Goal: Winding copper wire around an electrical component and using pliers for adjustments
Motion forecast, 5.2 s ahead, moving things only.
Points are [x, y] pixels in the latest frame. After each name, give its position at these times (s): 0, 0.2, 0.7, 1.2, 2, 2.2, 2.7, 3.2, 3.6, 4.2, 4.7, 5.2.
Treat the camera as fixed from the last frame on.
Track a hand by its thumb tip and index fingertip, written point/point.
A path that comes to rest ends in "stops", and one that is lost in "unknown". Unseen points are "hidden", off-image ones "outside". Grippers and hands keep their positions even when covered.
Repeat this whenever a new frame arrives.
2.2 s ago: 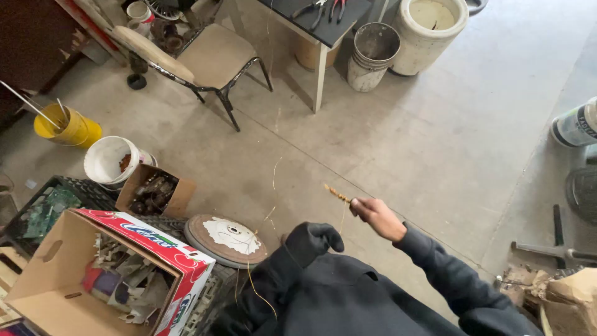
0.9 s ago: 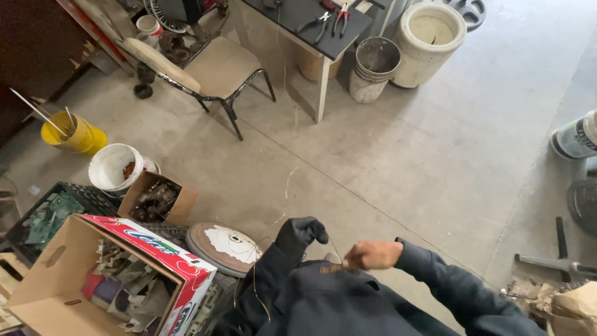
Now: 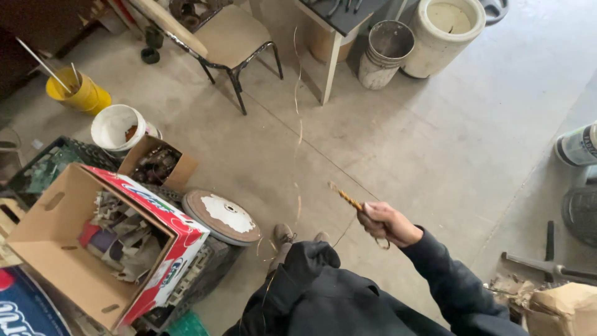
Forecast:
twisted copper wire bundle: [354, 203] [335, 296] [331, 298] outside outside outside outside outside outside outside outside outside
left hand: [332, 242]/[337, 259] [331, 258]/[332, 274] outside outside outside outside outside outside outside outside outside outside
right hand: [364, 205]/[374, 222] [356, 290]/[350, 295] [339, 304]/[348, 322] outside outside outside outside outside outside outside outside outside

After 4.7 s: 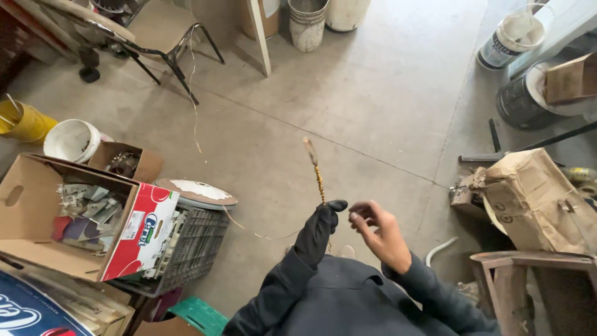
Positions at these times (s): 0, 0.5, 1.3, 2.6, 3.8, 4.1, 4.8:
twisted copper wire bundle: [321, 189] [362, 199] [353, 223] [367, 215] [294, 230] [286, 186] [304, 131]
left hand: [326, 207]/[344, 204] [350, 215]/[356, 203] [349, 241]/[359, 234] [337, 235]/[340, 232] [262, 193]/[273, 197] [264, 195]/[271, 203] [276, 125]/[280, 124]
right hand: [353, 216]/[351, 208] [356, 230]/[352, 213] [371, 231]/[368, 230] [390, 229]/[386, 230] [317, 223]/[314, 221] [308, 180]/[306, 180] [322, 118]/[320, 125]

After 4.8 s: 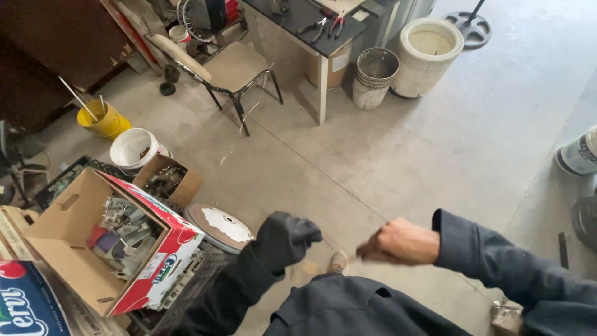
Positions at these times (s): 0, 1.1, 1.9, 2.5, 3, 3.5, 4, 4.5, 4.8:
twisted copper wire bundle: [340, 261] [378, 175] [377, 148] [356, 169] [353, 127] [353, 127] [352, 152] [325, 139] [329, 133]
left hand: [312, 237]/[316, 239] [357, 198]/[361, 201] [345, 186]/[344, 179] [336, 149]/[332, 150] [337, 152]/[336, 154] [333, 151]/[328, 157] [340, 153]/[351, 155] [342, 152]/[342, 141] [346, 148]/[347, 134]
right hand: [363, 256]/[358, 258] [405, 179]/[396, 175] [402, 162]/[399, 166] [376, 164]/[374, 168] [371, 133]/[367, 129] [373, 121]/[370, 121] [355, 125]/[348, 131] [352, 124]/[345, 108] [352, 150]/[346, 139]

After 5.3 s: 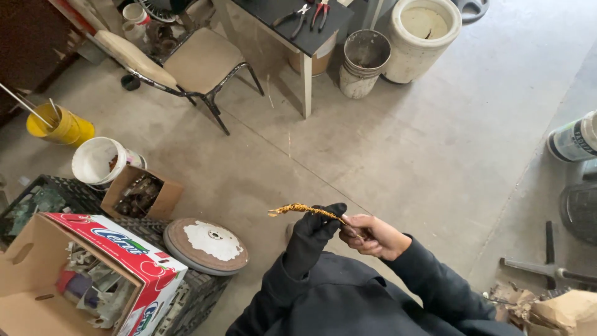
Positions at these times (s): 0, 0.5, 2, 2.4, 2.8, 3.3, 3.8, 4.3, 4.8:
twisted copper wire bundle: [317, 211] [313, 203] [313, 213] [327, 241] [338, 260] [306, 184] [299, 93] [271, 226] [280, 94]
left hand: [332, 217]/[338, 206] [330, 217]/[338, 211] [330, 222]/[341, 214] [303, 197]/[313, 198] [293, 178]/[305, 178] [276, 140]/[288, 143] [270, 154]/[281, 158] [249, 140]/[261, 147] [251, 141]/[260, 146]
right hand: [343, 213]/[350, 231] [342, 221]/[344, 234] [349, 215]/[350, 235] [351, 223]/[355, 227] [356, 209]/[359, 220] [326, 180]/[332, 188] [326, 123]/[328, 137] [306, 171]/[308, 179] [302, 126]/[304, 136]

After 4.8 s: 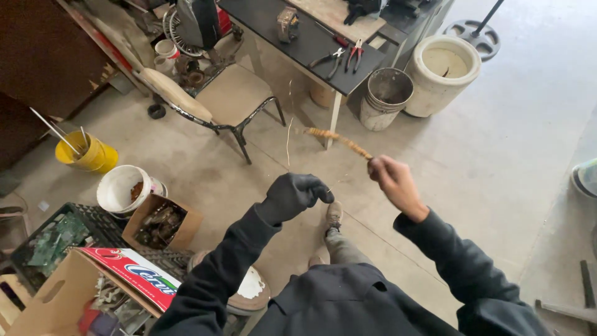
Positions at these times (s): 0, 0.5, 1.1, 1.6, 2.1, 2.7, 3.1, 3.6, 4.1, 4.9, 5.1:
twisted copper wire bundle: [345, 141] [317, 216] [339, 92] [347, 119] [359, 23] [341, 52] [332, 27] [335, 22] [316, 43] outside [303, 54]
left hand: [318, 187]/[328, 193] [310, 152]/[322, 158] [315, 123]/[328, 125] [324, 82]/[335, 86] [334, 68]/[349, 69] [322, 34]/[329, 39] [317, 31]/[322, 37] [312, 34]/[319, 37] [304, 21]/[313, 22] [302, 28]/[307, 29] [296, 19]/[302, 23]
right hand: [368, 173]/[368, 182] [357, 181]/[367, 193] [372, 99]/[375, 117] [369, 102]/[385, 108] [386, 45]/[383, 59] [353, 53]/[353, 63] [350, 40]/[349, 49] [357, 18]/[362, 30] [334, 38]/[338, 48] [342, 17]/[340, 28] [322, 38]/[328, 46]

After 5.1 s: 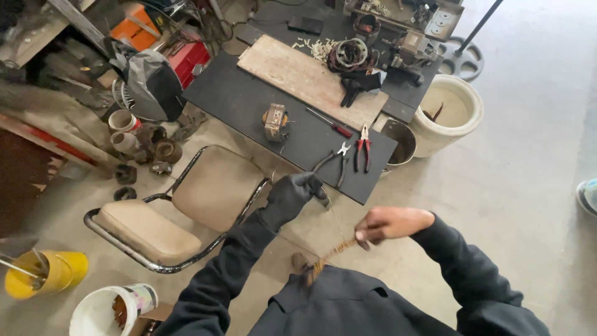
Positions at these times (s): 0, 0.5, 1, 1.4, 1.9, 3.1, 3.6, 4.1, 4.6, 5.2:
twisted copper wire bundle: [336, 250] [337, 141] [333, 215] [356, 177] [365, 177] [360, 96] [344, 137] stops
left hand: [313, 186]/[324, 196] [313, 194]/[324, 200] [324, 159]/[333, 162] [339, 118]/[344, 127] [344, 113]/[351, 115] [355, 74]/[362, 75] [279, 106]/[302, 94] [290, 156]/[292, 147] [294, 220]/[289, 206] [247, 223]/[248, 215]
right hand: [359, 224]/[369, 236] [367, 170]/[366, 187] [369, 182]/[373, 192] [391, 147]/[401, 160] [388, 140]/[396, 148] [388, 108]/[381, 112] [364, 121]/[363, 117] [295, 146]/[290, 144] [311, 177]/[310, 176] [388, 70]/[402, 56]

